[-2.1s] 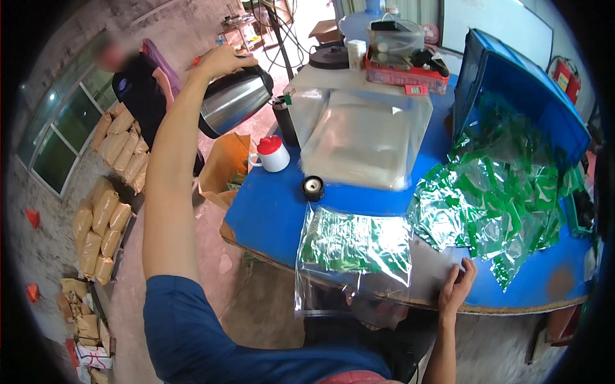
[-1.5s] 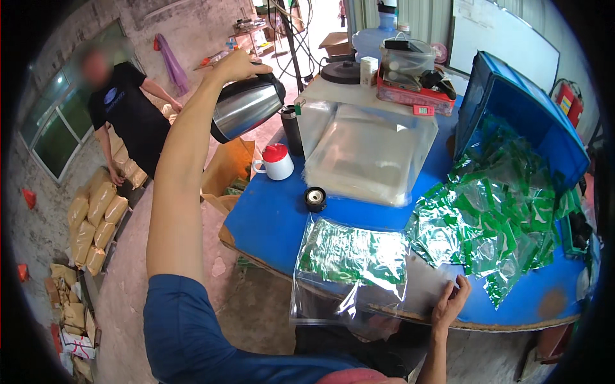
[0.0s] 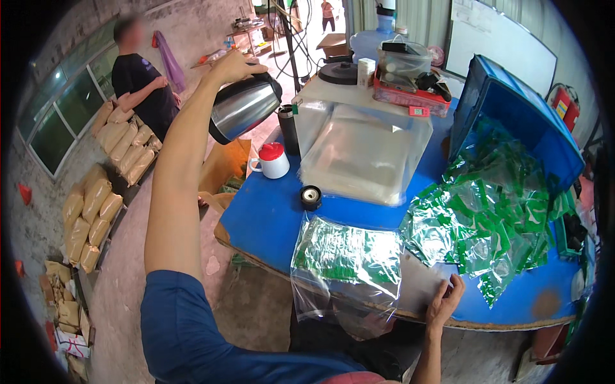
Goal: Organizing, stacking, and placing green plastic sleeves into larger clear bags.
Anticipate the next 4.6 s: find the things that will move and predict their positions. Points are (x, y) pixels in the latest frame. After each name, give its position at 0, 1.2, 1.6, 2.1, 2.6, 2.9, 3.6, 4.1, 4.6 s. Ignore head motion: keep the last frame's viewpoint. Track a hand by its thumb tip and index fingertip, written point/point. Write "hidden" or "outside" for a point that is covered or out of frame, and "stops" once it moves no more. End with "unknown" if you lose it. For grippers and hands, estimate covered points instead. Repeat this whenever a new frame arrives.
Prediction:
stainless steel electric kettle: (245, 106) (281, 23) (334, 33) (347, 36) (341, 41) (340, 47) stops
black thermos cap: (310, 197) (310, 197) (310, 197) (310, 197) (310, 197) (310, 197) (268, 127) (279, 96) (281, 101)
left hand: (266, 69)/(258, 68) outside/(246, 12) (309, 2)/(307, 23) (332, 8)/(323, 21) (317, 11)/(317, 33) (323, 44)/(309, 45) (277, 126)/(269, 122) (289, 102)/(278, 88) (291, 108)/(278, 93)

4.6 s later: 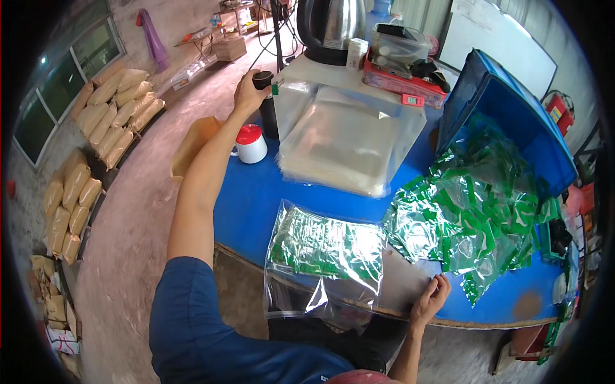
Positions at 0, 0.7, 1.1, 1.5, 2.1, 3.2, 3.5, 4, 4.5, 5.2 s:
stack of green plastic sleeves: hidden hidden hidden hidden hidden hidden hidden (373, 306) (377, 308) (398, 336)
left hand: (272, 88)/(259, 71) (273, 92)/(262, 74) (272, 91)/(272, 74) (276, 84)/(273, 68) (266, 75)/(254, 59) (264, 236)/(269, 232) (318, 314)/(324, 322) (374, 320)/(378, 318) (372, 320)/(374, 311) (379, 341)/(386, 330)
right hand: (435, 281)/(437, 276) (436, 281)/(436, 277) (436, 281)/(437, 277) (437, 281)/(436, 277) (434, 284)/(435, 280) (413, 258)/(424, 230) (406, 278)/(422, 251) (391, 314)/(387, 297) (404, 298)/(394, 298) (416, 314)/(407, 306)

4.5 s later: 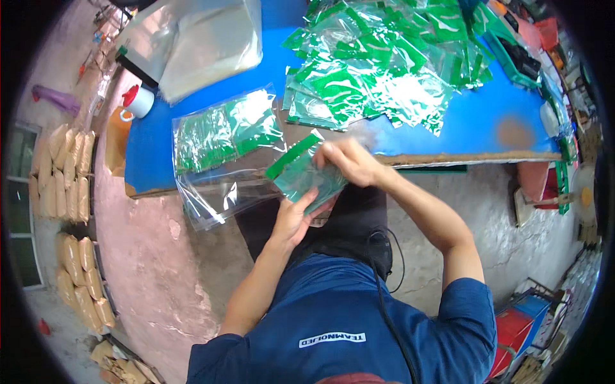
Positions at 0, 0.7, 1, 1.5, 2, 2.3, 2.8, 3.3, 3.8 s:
stack of green plastic sleeves: (306, 173) (338, 193) (302, 185) (293, 173) (297, 172) (299, 177) (302, 172) stops
left hand: (311, 189)/(313, 180) (320, 208)/(318, 191) (309, 200)/(308, 187) (297, 189)/(298, 179) (308, 191)/(306, 177) (305, 196)/(302, 181) (313, 189)/(313, 176) (311, 190)/(308, 175) (317, 191)/(314, 174)
right hand: (321, 146)/(319, 154) (337, 155)/(331, 154) (332, 156)/(324, 137) (327, 169)/(318, 148) (328, 159)/(323, 142) (336, 162)/(329, 135) (356, 152)/(336, 136) (348, 174)/(340, 153) (324, 128)/(320, 122)

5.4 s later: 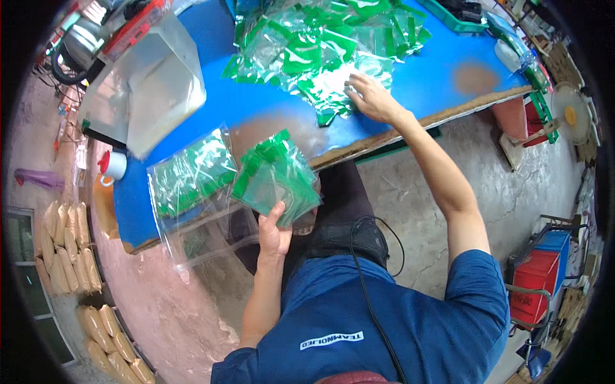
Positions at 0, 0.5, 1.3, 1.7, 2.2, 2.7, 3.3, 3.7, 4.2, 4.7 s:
stack of green plastic sleeves: (276, 179) (274, 190) (281, 188) (283, 158) (267, 193) (278, 179) (290, 190) (287, 172) (261, 176) (271, 197)
left hand: (276, 204)/(279, 192) (272, 209)/(281, 191) (283, 211)/(288, 197) (282, 195)/(290, 178) (256, 225)/(269, 205) (277, 191)/(284, 178) (289, 213)/(289, 193) (281, 202)/(291, 179) (251, 213)/(266, 194) (269, 228)/(268, 206)
right hand: (339, 108)/(336, 100) (306, 161)/(305, 141) (286, 138)/(291, 119) (306, 153)/(307, 155) (310, 179)/(300, 157) (277, 159)/(286, 166) (363, 90)/(367, 67) (329, 102)/(330, 100) (266, 60)/(276, 37) (302, 101)/(298, 70)

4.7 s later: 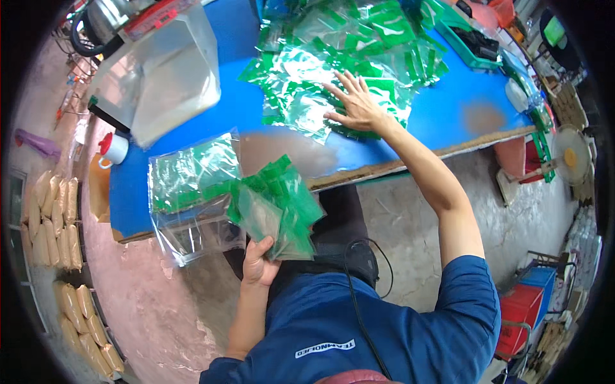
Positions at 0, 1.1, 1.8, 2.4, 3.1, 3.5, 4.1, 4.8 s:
stack of green plastic sleeves: (276, 208) (283, 202) (279, 203) (274, 211) (275, 205) (277, 201) (274, 206) (272, 183)
left hand: (270, 238)/(271, 216) (276, 236)/(285, 209) (272, 231)/(282, 207) (264, 235)/(280, 209) (270, 224)/(278, 204) (277, 221)/(283, 202) (269, 226)/(274, 206) (272, 204)/(269, 181)
right hand: (322, 117)/(322, 85) (316, 177)/(315, 181) (308, 183)/(305, 180) (341, 90)/(349, 84) (310, 174)/(306, 161) (288, 129)/(291, 114) (308, 156)/(306, 159) (299, 186)/(305, 131)

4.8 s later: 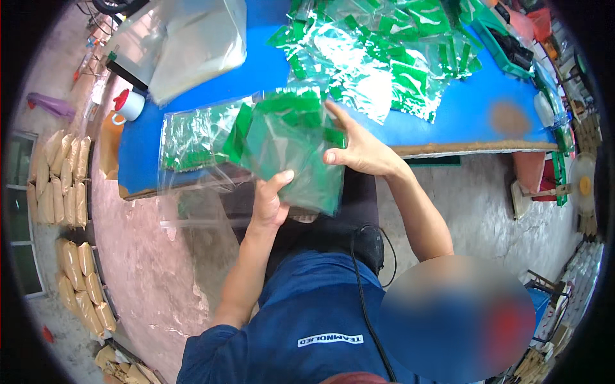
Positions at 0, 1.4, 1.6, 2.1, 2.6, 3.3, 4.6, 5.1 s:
stack of green plastic sleeves: (290, 150) (286, 108) (288, 112) (286, 107) (288, 107) (292, 114) (306, 190) (306, 117)
left hand: (287, 171)/(287, 148) (299, 143)/(258, 86) (297, 145)/(260, 87) (299, 140)/(269, 90) (289, 122)/(281, 101) (304, 146)/(269, 87) (278, 199)/(270, 161) (192, 203)/(195, 186)
right hand: (318, 155)/(331, 101) (301, 151)/(309, 84) (300, 152)/(311, 85) (300, 150)/(313, 87) (300, 148)/(309, 95) (305, 144)/(309, 101) (313, 208)/(317, 151) (315, 138)/(343, 92)

